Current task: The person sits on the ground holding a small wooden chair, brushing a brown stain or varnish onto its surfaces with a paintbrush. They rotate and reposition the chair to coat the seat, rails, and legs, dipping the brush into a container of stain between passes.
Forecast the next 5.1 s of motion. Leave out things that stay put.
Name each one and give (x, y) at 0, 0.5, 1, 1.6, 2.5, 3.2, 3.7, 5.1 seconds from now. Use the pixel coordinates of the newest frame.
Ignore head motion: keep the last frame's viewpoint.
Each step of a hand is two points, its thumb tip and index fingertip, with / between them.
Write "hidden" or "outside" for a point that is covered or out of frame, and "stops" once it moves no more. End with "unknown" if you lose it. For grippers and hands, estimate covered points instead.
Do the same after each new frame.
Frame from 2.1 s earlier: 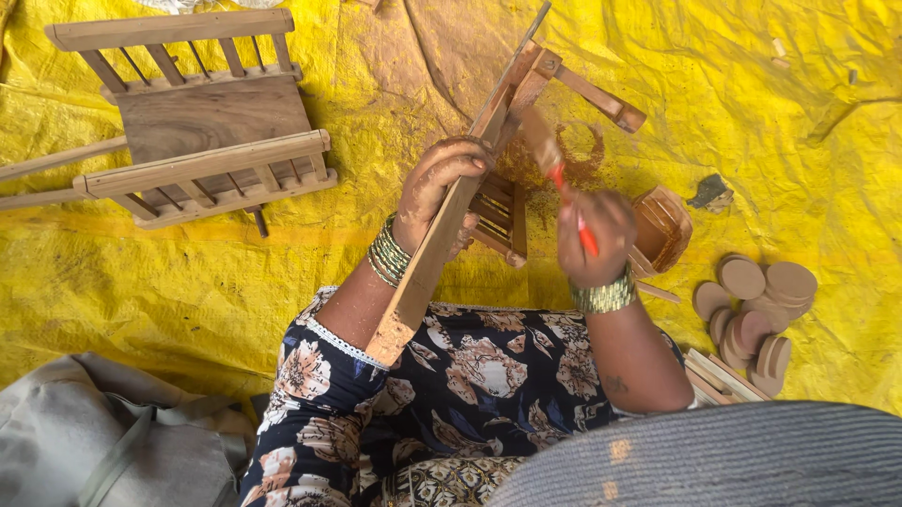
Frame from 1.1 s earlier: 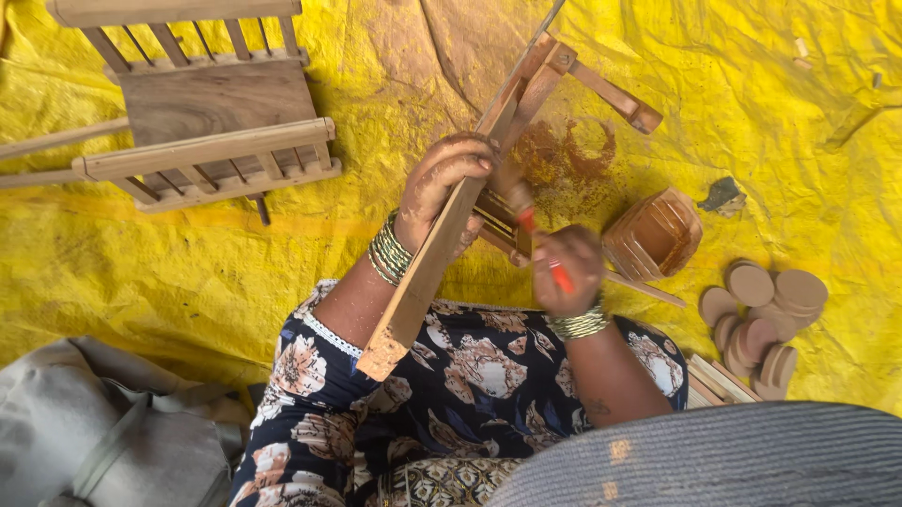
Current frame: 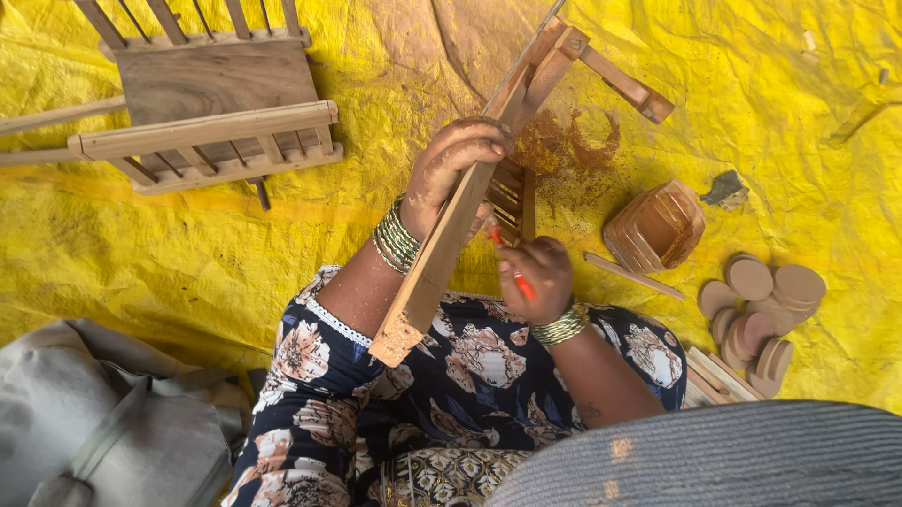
orange-handled paintbrush: (496, 235) (500, 228) (507, 210) (495, 230) (530, 230) (500, 247) (512, 235) (494, 250)
right hand: (509, 260)/(506, 251) (508, 254)/(505, 243) (514, 236)/(511, 221) (506, 253)/(505, 241) (534, 249)/(531, 246) (512, 263)/(507, 250) (523, 251)/(520, 243) (512, 267)/(507, 261)

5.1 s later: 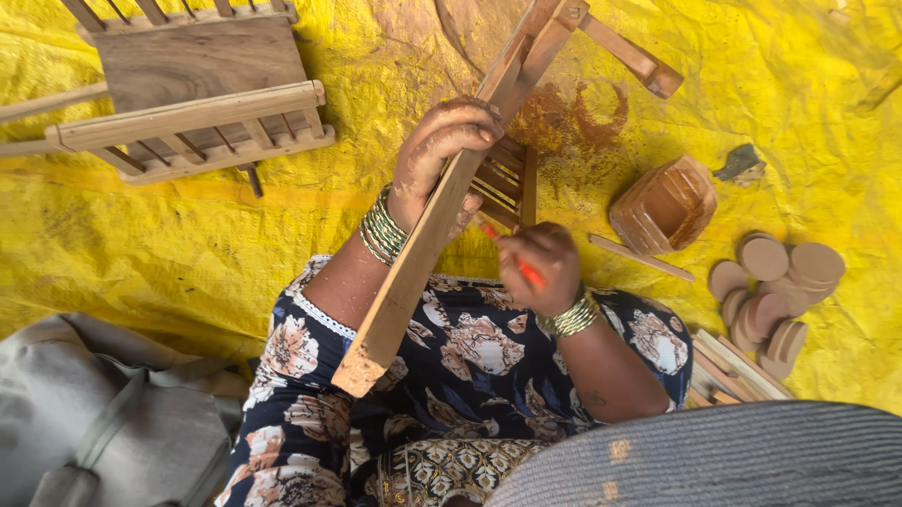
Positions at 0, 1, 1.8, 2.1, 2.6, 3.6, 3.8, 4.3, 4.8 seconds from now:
orange-handled paintbrush: (492, 234) (520, 213) (585, 169) (529, 180) (575, 165) (592, 97) (597, 98) (615, 88) (700, 232)
right hand: (511, 252)/(506, 245) (528, 235)/(529, 231) (573, 207)/(581, 190) (532, 216)/(537, 194) (567, 200)/(577, 179) (602, 130)/(608, 116) (606, 122)/(607, 109) (623, 115)/(619, 102) (702, 209)/(699, 215)

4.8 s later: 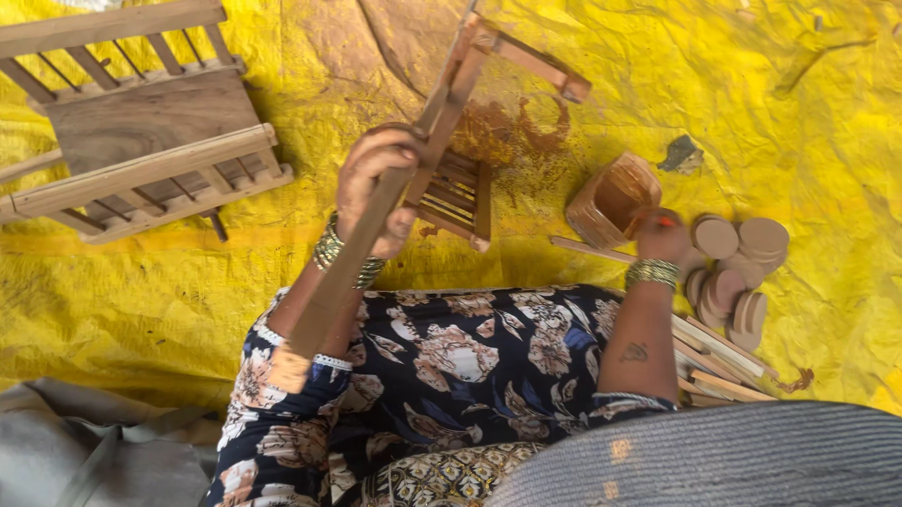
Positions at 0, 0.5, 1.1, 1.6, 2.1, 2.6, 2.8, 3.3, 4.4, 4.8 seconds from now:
stained wooden toy cart with long shafts: (437, 134) (452, 135) (445, 137) (441, 126) (440, 129) (435, 123) (438, 123) (441, 122) (437, 107) (408, 57)
orange-handled paintbrush: (653, 221) (653, 213) (653, 214) (639, 213) (532, 114) (549, 105) (526, 104) (529, 110) (572, 124) (555, 88)
left hand: (414, 216)/(408, 155) (398, 221)/(383, 167) (407, 219)/(395, 162) (415, 207)/(405, 152) (418, 199)/(414, 144) (429, 196)/(422, 147) (428, 197)/(420, 144) (422, 199)/(419, 145) (331, 122)/(336, 83) (268, 6)/outside
right hand: (650, 200)/(649, 206) (671, 209)/(666, 211) (670, 204)/(665, 204) (662, 192)/(648, 197) (545, 150)/(551, 133) (539, 139)/(545, 123) (529, 138)/(533, 122) (525, 151)/(529, 134) (557, 167)/(574, 143) (543, 125)/(558, 103)

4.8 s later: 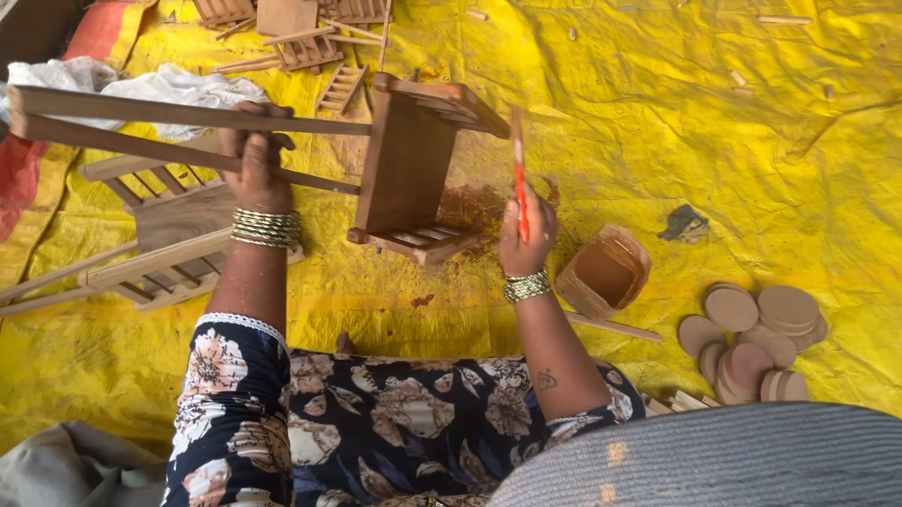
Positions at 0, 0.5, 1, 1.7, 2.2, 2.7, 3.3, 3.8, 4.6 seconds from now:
stained wooden toy cart with long shafts: (376, 159) (363, 175) (375, 196) (370, 209) (369, 213) (371, 211) (372, 209) (359, 195) (333, 200)
orange-handled paintbrush: (519, 173) (479, 169) (491, 185) (504, 181) (506, 186) (521, 185) (518, 180) (511, 183) (540, 185)
left hand: (257, 133)/(257, 106) (245, 173)/(235, 150) (272, 226)/(256, 198) (278, 260)/(260, 234) (275, 271)/(256, 242) (274, 265)/(257, 237) (280, 260)/(261, 231) (237, 220)/(224, 196) (180, 224)/(177, 207)
right hand: (512, 205)/(523, 186) (498, 197)/(494, 179) (511, 203)/(505, 196) (511, 195)/(510, 183) (514, 194)/(512, 185) (527, 192)/(524, 181) (516, 185)/(519, 171) (523, 188)/(519, 177) (549, 187)/(545, 181)

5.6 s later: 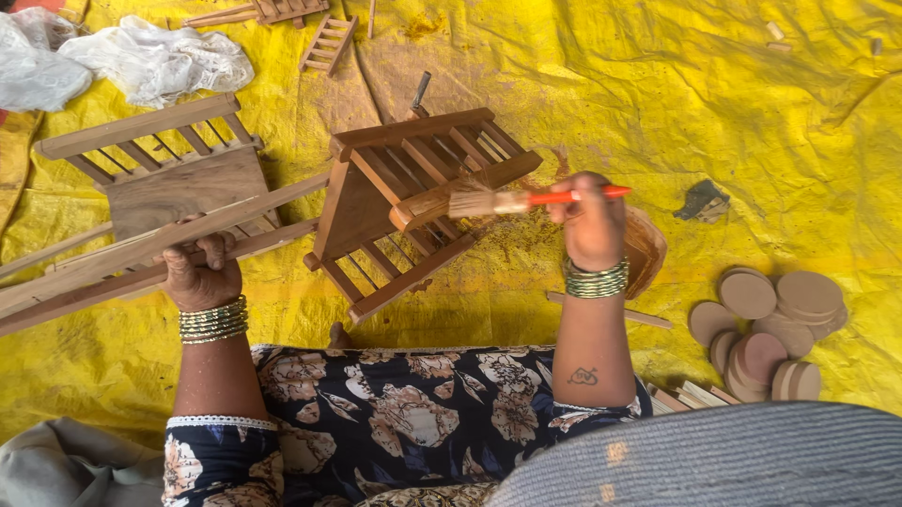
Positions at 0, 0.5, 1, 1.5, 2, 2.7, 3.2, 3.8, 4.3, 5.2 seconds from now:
stained wooden toy cart with long shafts: (335, 204) (334, 206) (334, 204) (330, 204) (322, 205) (322, 204) (324, 204) (322, 191) (296, 195) (306, 193)
orange-handled paintbrush: (536, 199) (532, 190) (532, 202) (582, 172) (578, 179) (568, 169) (556, 178) (461, 231) (486, 211) (457, 239)
left hand: (165, 256)/(187, 232) (171, 253)/(184, 228) (173, 250)/(189, 225) (166, 249)/(188, 229) (156, 244)/(166, 219) (149, 242)/(164, 219) (147, 240)/(161, 215) (159, 230)/(174, 230) (180, 220)/(165, 211) (248, 221)/(190, 207)
right hand: (589, 184)/(576, 186) (566, 182)/(553, 186) (560, 197)/(546, 200) (598, 165)/(587, 169) (592, 163)/(583, 170) (573, 173)/(569, 169) (573, 178)/(564, 173) (463, 232)/(465, 225) (513, 210)/(504, 213) (484, 253)/(475, 250)

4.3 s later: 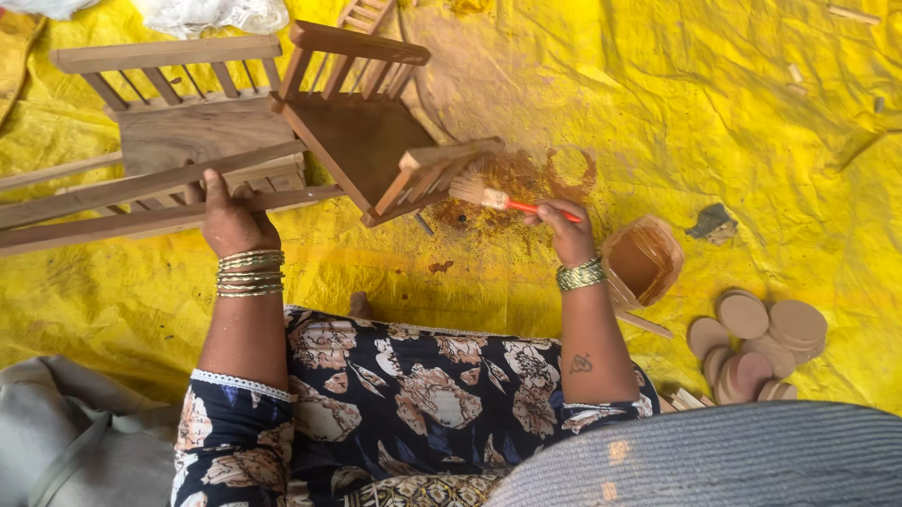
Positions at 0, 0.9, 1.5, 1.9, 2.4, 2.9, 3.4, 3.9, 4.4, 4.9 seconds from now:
stained wooden toy cart with long shafts: (327, 159) (346, 160) (347, 160) (351, 162) (347, 166) (345, 167) (342, 167) (342, 167) (344, 168) (350, 168)
orange-handled paintbrush: (513, 204) (484, 228) (475, 245) (496, 236) (458, 243) (476, 222) (478, 220) (490, 218) (487, 242) (523, 207)
left hand: (208, 167)/(188, 155) (286, 180)/(223, 156) (296, 182)/(225, 154) (310, 190)/(236, 160) (301, 192)/(231, 165) (293, 190)/(227, 162) (288, 188)/(225, 159) (292, 191)/(230, 162) (297, 192)/(234, 161) (296, 190)/(248, 151)
right hand: (541, 207)/(529, 208) (509, 245)/(498, 241) (498, 257)/(488, 258) (508, 250)/(512, 255) (472, 265)/(471, 266) (495, 221)/(487, 226) (499, 216)/(490, 220) (493, 217)/(491, 211) (515, 243)/(503, 236) (532, 213)/(530, 201)

